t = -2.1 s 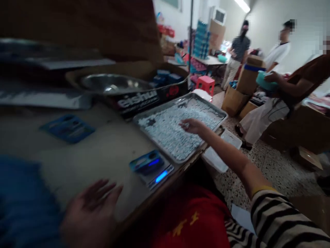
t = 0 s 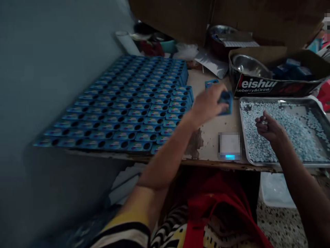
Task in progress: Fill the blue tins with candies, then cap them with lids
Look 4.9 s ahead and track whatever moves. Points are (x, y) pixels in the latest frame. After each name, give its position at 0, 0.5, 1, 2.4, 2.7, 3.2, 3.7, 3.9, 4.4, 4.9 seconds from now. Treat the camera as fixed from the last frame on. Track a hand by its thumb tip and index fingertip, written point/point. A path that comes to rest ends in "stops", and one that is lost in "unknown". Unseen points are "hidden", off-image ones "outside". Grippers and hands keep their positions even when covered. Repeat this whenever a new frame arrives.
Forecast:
blue candy tin: (225, 103) (185, 86) stops
blue candy tin: (211, 85) (211, 88) (220, 104) (232, 137) stops
left hand: (223, 105)/(225, 94) (189, 86)/(193, 83) (196, 89)/(192, 80) (215, 146)/(214, 129) (217, 144)/(215, 128) (214, 144)/(213, 127) (214, 145)/(212, 134) (212, 143)/(211, 134) (212, 139)/(211, 135) (229, 133)/(228, 130)
right hand: (259, 108)/(263, 119) (218, 90)/(218, 86) (225, 104)/(223, 104) (262, 120)/(265, 123) (245, 120)/(250, 123) (231, 138)/(236, 134) (250, 127)/(255, 132) (240, 148)/(239, 149) (254, 139)/(257, 142) (266, 122)/(267, 126)

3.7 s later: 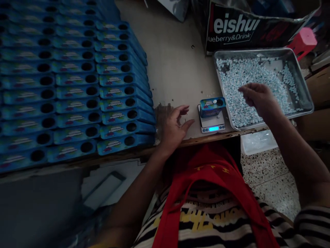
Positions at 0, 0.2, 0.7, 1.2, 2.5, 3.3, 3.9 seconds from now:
left hand: (194, 119)/(188, 106) (190, 117)/(186, 107) (189, 113)/(187, 108) (210, 101)/(207, 98) (216, 110)/(223, 98) unknown
right hand: (233, 90)/(239, 95) (224, 117)/(222, 118) (238, 104)/(240, 106) (248, 83)/(249, 88) (249, 94)/(248, 94) (258, 86)/(258, 82) (258, 87)/(257, 87)

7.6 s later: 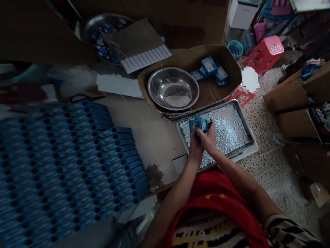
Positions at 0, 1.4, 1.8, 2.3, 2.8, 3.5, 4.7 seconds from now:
blue candy tin: (200, 123) (195, 133) (199, 143) (209, 137) (206, 135) (203, 136) (206, 139)
blue candy tin: (199, 128) (197, 139) (199, 148) (211, 142) (207, 141) (204, 140) (208, 144)
left hand: (200, 127)/(203, 126) (204, 144)/(193, 134) (198, 150)/(198, 145) (210, 146)/(209, 137) (210, 141)/(208, 132) (207, 140)/(206, 131) (209, 149)/(205, 135)
right hand: (197, 129)/(210, 118) (222, 136)/(219, 132) (231, 135)/(232, 129) (219, 131)/(217, 130) (231, 126)/(225, 127) (216, 131)/(210, 136) (223, 125)/(221, 131)

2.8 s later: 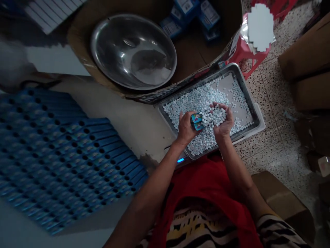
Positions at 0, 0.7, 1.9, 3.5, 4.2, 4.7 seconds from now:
blue candy tin: (196, 118) (193, 120) (198, 124) (183, 123) (179, 119) (175, 115)
blue candy tin: (198, 126) (194, 125) (197, 130) (183, 129) (182, 125) (179, 126)
left hand: (203, 126)/(198, 115) (199, 124)/(196, 114) (203, 135)/(195, 119) (186, 128)/(182, 120) (184, 123)/(177, 118) (174, 117)/(174, 111)
right hand: (227, 106)/(218, 108) (201, 116)/(195, 123) (214, 105)/(214, 114) (203, 108)/(207, 110) (206, 98)/(207, 103) (208, 102)/(209, 104)

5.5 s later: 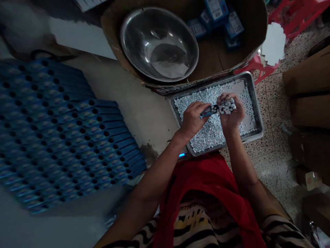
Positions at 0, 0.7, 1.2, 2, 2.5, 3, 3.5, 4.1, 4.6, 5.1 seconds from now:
blue candy tin: (209, 111) (217, 115) (205, 111) (205, 110) (196, 106) (153, 116) stops
blue candy tin: (191, 121) (191, 121) (191, 121) (191, 121) (191, 121) (191, 121) (198, 118) (207, 119) (207, 116) (199, 120)
left hand: (211, 114)/(211, 105) (215, 116)/(218, 109) (204, 113)/(206, 105) (206, 113)/(209, 106) (194, 112)/(192, 102) (162, 121)/(147, 115) (197, 122)/(198, 115) (206, 121)/(208, 115) (205, 119)/(208, 113) (196, 123)/(199, 116)
right hand: (235, 93)/(225, 99) (242, 104)/(243, 107) (235, 110)/(235, 113) (214, 113)/(213, 112) (226, 110)/(227, 111) (214, 128)/(217, 119) (222, 110)/(221, 114) (228, 100)/(226, 112) (231, 100)/(225, 111) (221, 116)/(222, 119)

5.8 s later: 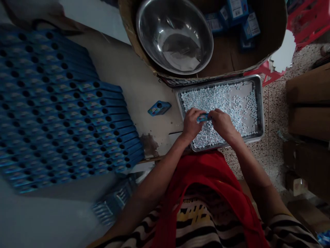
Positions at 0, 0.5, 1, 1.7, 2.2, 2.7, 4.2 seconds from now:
blue candy tin: (204, 117) (206, 116) (195, 116) (200, 116) (177, 126) (175, 142) (172, 140)
left hand: (204, 120)/(206, 114) (203, 119)/(204, 112) (196, 119)/(195, 112) (199, 119)/(200, 112) (178, 130)/(176, 123) (174, 147)/(172, 138) (162, 153)/(158, 148)
right hand: (214, 119)/(207, 119) (216, 112)/(213, 110) (213, 109)/(213, 105) (206, 119)/(207, 114) (221, 126)/(221, 121) (208, 127)/(208, 121) (210, 122)/(210, 120)

